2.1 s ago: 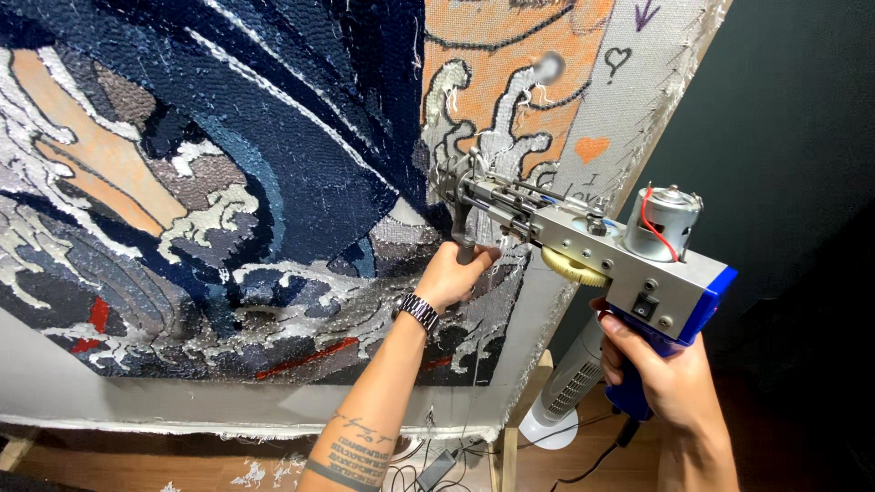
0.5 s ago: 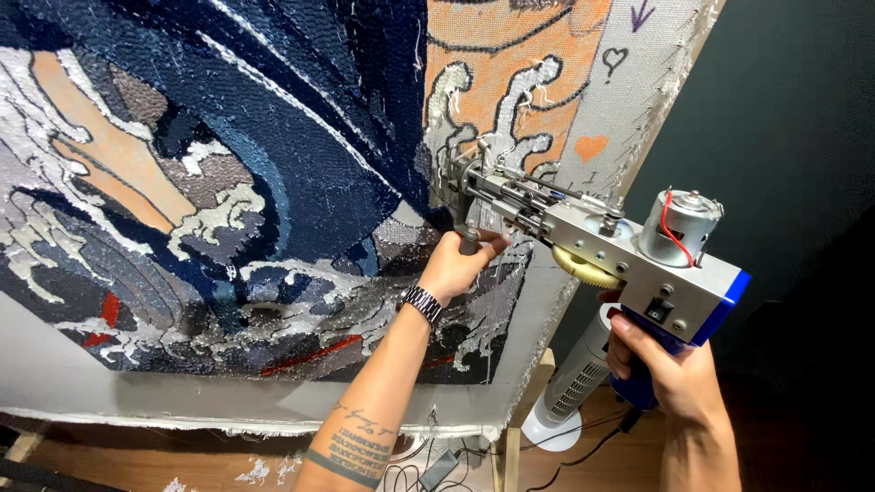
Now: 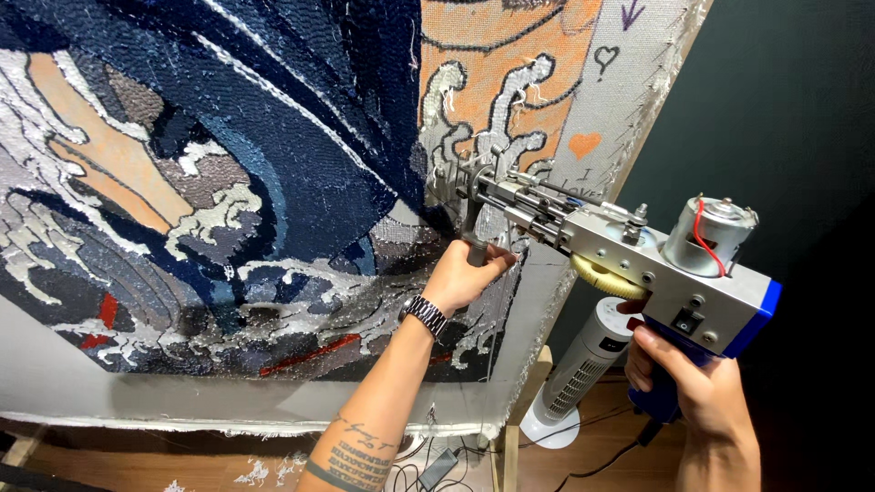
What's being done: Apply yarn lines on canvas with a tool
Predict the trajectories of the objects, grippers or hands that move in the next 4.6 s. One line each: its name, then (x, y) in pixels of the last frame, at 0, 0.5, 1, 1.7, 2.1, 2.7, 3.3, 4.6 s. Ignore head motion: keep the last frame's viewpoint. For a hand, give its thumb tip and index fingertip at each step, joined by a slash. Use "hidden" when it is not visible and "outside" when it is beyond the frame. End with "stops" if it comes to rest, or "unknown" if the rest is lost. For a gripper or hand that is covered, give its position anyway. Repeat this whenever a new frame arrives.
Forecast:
silver and blue tufting gun: (637, 269) (616, 262) (610, 258) (594, 251) (593, 243) (606, 248) (643, 273) (609, 237)
left hand: (512, 255)/(509, 266) (507, 257)/(501, 268) (506, 253)/(502, 257) (494, 237)/(496, 235) (490, 228)/(493, 227) (491, 226)/(494, 221) (500, 251)/(519, 253) (495, 224)/(479, 249)
right hand: (641, 331)/(623, 311) (614, 321)/(602, 311) (607, 317)/(599, 310) (590, 311)/(586, 309) (587, 304)/(590, 304) (602, 307)/(588, 286) (645, 339)/(622, 318) (607, 302)/(608, 285)

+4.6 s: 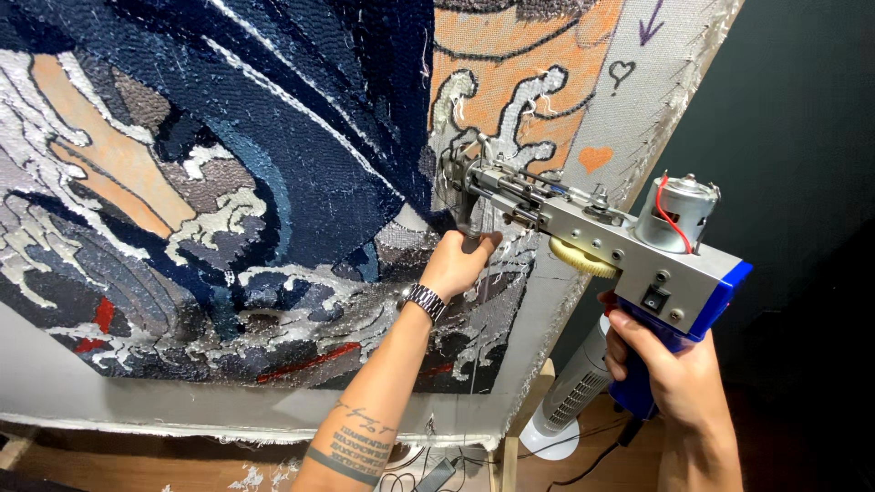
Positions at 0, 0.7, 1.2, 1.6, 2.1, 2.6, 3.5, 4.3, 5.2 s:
silver and blue tufting gun: (617, 250) (615, 239) (626, 239) (638, 255) (676, 269) (647, 264) (637, 276) (614, 269) (609, 268)
left hand: (500, 235)/(483, 259) (495, 214)/(498, 224) (499, 214)/(494, 245) (505, 226)/(515, 233) (524, 245)/(526, 263) (509, 261)/(500, 274) (514, 263)/(509, 283) (507, 251)/(503, 267) (503, 242)/(499, 251)
right hand: (616, 317)/(616, 300) (612, 303)/(611, 298) (619, 300)/(608, 283) (637, 322)/(617, 294) (677, 343)/(663, 310) (648, 326)/(634, 305) (640, 340)/(619, 320) (612, 329)/(608, 325) (608, 326)/(601, 318)

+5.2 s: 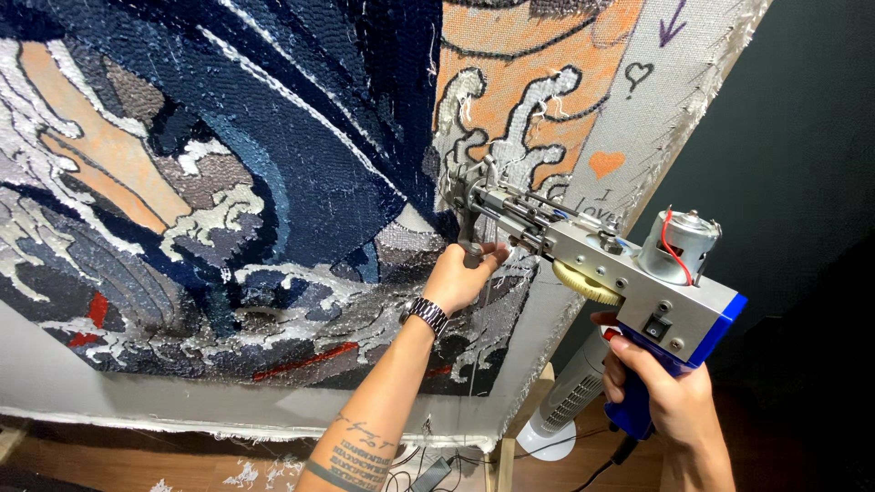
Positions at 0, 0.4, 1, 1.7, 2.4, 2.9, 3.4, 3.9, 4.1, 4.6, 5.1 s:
silver and blue tufting gun: (618, 279) (623, 276) (632, 262) (654, 256) (702, 287) (661, 279) (627, 262) (627, 258) (631, 253) (641, 243) (678, 271)
left hand: (508, 248)/(503, 257) (504, 244)/(493, 271) (503, 231)/(486, 257) (515, 224)/(525, 229) (527, 260)/(537, 274) (524, 257)/(497, 283) (510, 238)/(510, 256) (502, 236)/(502, 250) (501, 230)/(507, 234) (507, 215)/(487, 242) (519, 241)/(534, 250)
right hand: (616, 340)/(608, 330) (620, 336)/(605, 338) (624, 325)/(609, 324) (645, 324)/(623, 297) (704, 364)/(671, 329) (662, 350)/(641, 325) (623, 328)/(613, 308) (620, 324)/(606, 325) (623, 320)/(611, 320) (628, 310)/(611, 306) (676, 348)/(651, 318)

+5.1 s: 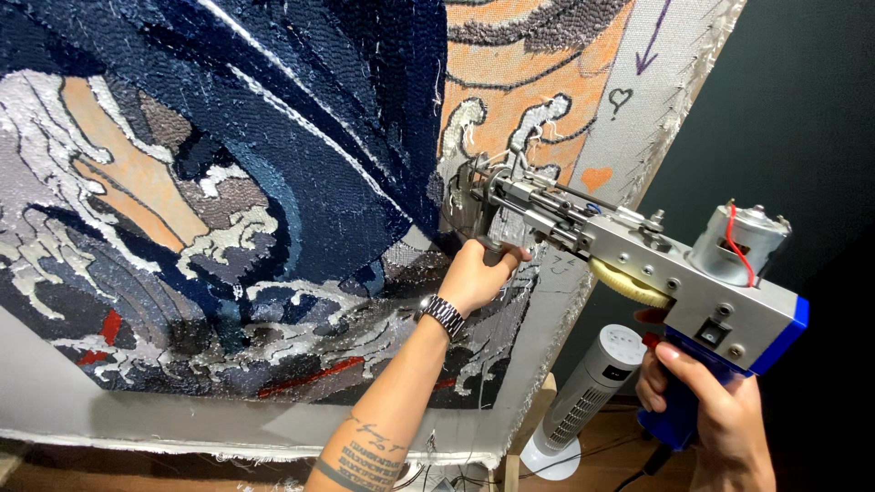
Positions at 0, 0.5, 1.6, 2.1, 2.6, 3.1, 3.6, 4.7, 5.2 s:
silver and blue tufting gun: (664, 277) (695, 299) (659, 286) (632, 276) (625, 278) (633, 260) (653, 270) (682, 273) (674, 264)
left hand: (516, 253)/(530, 262) (529, 265)/(536, 279) (518, 273)/(495, 291) (516, 250)/(492, 278) (510, 243)/(513, 239) (507, 233)/(488, 257) (517, 241)/(527, 242) (536, 262)/(522, 279) (537, 255)/(509, 273)
right hand: (664, 348)/(640, 321) (698, 373)/(668, 341) (663, 353)/(643, 330) (630, 335)/(620, 313) (623, 333)/(614, 327) (631, 318)/(630, 307) (650, 330)/(631, 304) (684, 340)/(660, 319) (671, 331)/(651, 315)

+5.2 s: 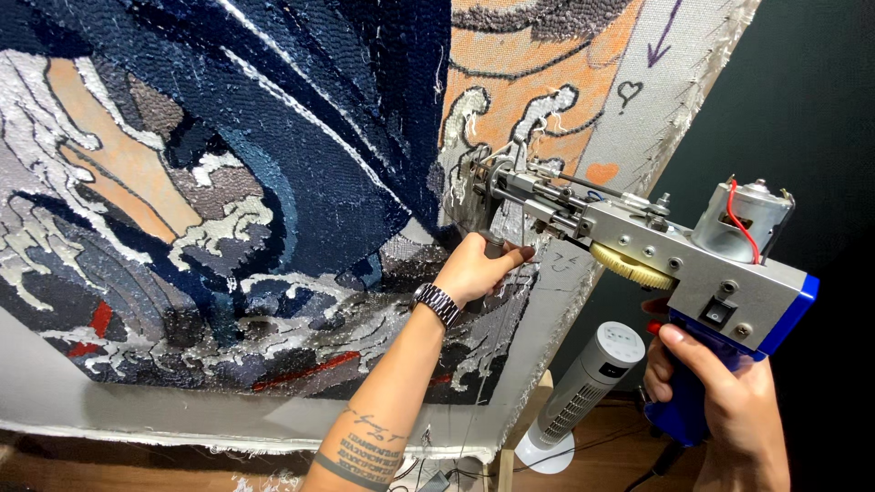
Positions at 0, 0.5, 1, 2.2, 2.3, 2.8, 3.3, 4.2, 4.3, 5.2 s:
silver and blue tufting gun: (670, 261) (637, 238) (639, 231) (735, 272) (727, 269) (682, 249) (662, 234) (652, 226) (654, 231) (683, 254)
left hand: (532, 250)/(503, 268) (518, 227)/(521, 244) (515, 220)/(498, 249) (555, 237)/(562, 245) (554, 241)/(558, 249) (531, 244)/(540, 253) (526, 232)/(533, 245) (527, 216)/(514, 236) (527, 218)/(519, 236) (541, 250)/(533, 270)
right hand: (666, 330)/(646, 312) (632, 311)/(620, 291) (630, 302)/(617, 307) (739, 353)/(724, 318) (733, 349)/(715, 316) (686, 325)/(659, 312) (662, 310)/(648, 299) (646, 298)/(633, 301) (646, 302)/(631, 290) (688, 328)/(660, 304)

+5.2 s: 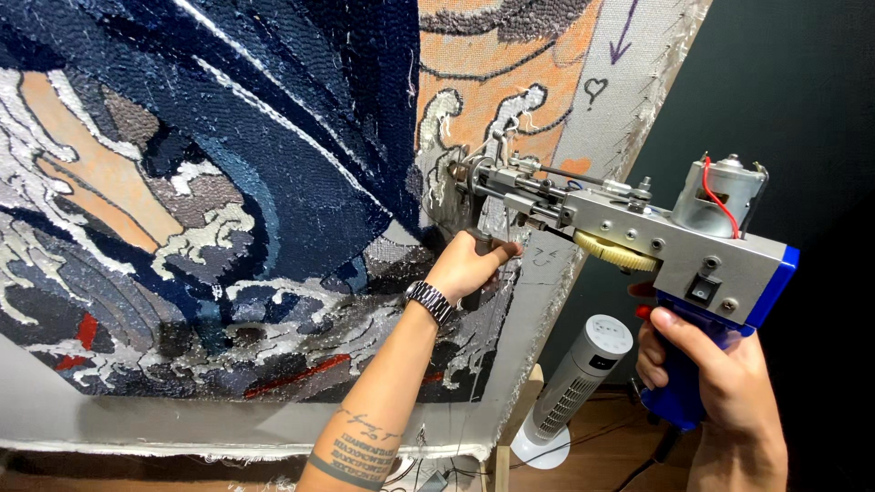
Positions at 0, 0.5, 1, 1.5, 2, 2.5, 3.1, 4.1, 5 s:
silver and blue tufting gun: (654, 242) (634, 223) (605, 238) (614, 223) (622, 227) (623, 232) (691, 257) (637, 238) (625, 222)
left hand: (520, 244)/(514, 264) (512, 232)/(507, 245) (501, 221)/(487, 242) (497, 212)/(486, 234) (505, 211)/(505, 223) (504, 216)/(503, 218) (526, 242)/(536, 251) (514, 230)/(485, 259) (505, 207)/(508, 206)
right hand: (657, 313)/(632, 291) (632, 294)/(616, 276) (600, 296)/(595, 286) (608, 287)/(606, 290) (616, 290)/(598, 282) (613, 286)/(615, 309) (688, 334)/(661, 310) (636, 309)/(631, 292) (613, 286)/(607, 292)

